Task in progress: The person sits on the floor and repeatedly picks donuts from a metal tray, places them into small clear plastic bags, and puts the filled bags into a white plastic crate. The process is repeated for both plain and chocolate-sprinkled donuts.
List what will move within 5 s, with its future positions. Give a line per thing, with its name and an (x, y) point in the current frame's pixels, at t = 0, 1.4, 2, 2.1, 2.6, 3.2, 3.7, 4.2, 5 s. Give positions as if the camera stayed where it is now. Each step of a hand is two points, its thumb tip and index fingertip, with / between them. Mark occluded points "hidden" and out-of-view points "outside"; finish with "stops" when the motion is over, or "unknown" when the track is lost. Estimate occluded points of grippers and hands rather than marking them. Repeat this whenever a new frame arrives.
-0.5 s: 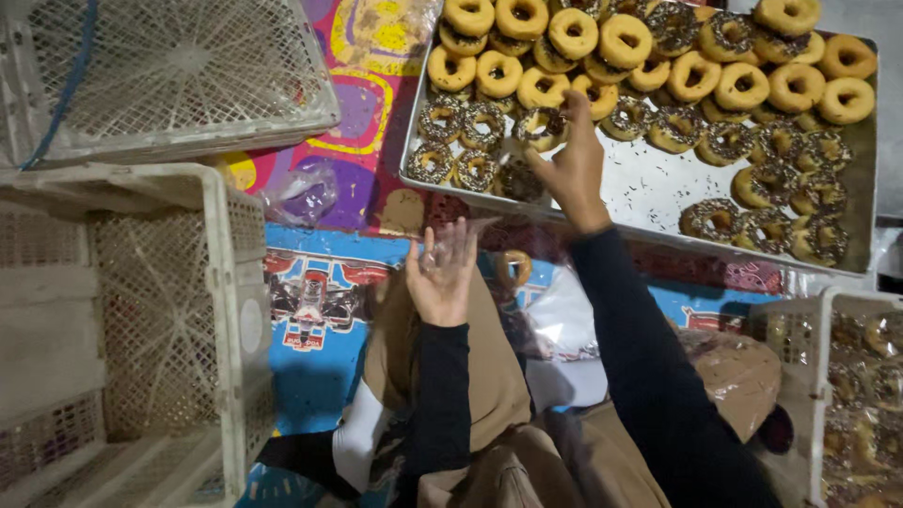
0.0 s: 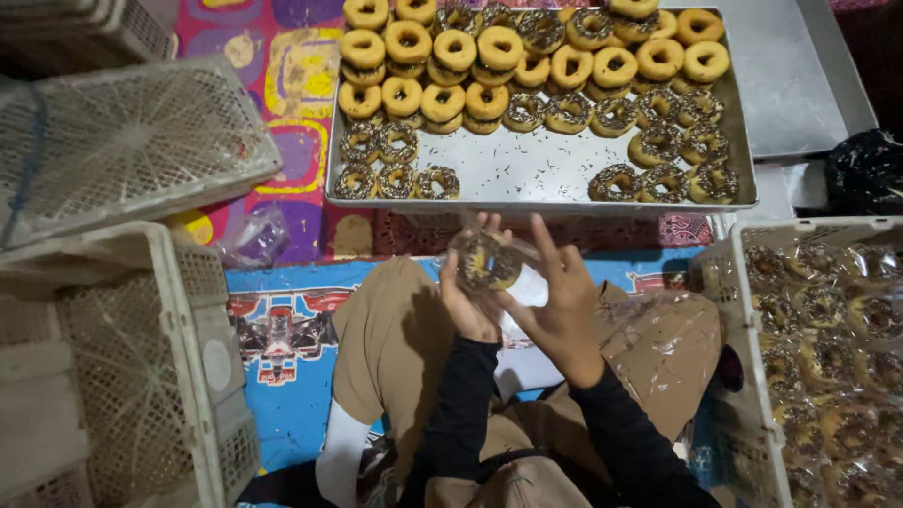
chocolate-sprinkled donut: (487, 261) (511, 318) (431, 311) (430, 317) (517, 315) outside outside outside outside
small clear plastic bag: (490, 258) (513, 322) (431, 314) (427, 318) (516, 318) outside outside outside outside
bagged brown donut: (469, 272) (469, 272) (469, 272) (469, 272) (469, 272) (498, 276) (526, 280) (689, 387) outside
left hand: (451, 252)/(461, 224) (489, 332)/(484, 327) (411, 319)/(405, 324) (407, 320)/(401, 323) (483, 307)/(476, 303) (467, 296)/(485, 249) (523, 286)/(525, 256) (677, 402)/(691, 378) (671, 406)/(679, 387)
right hand: (494, 286)/(534, 206) (586, 315)/(587, 263) (460, 311)/(462, 320) (482, 318)/(491, 319) (629, 345)/(619, 305) outside outside outside/(756, 494) outside

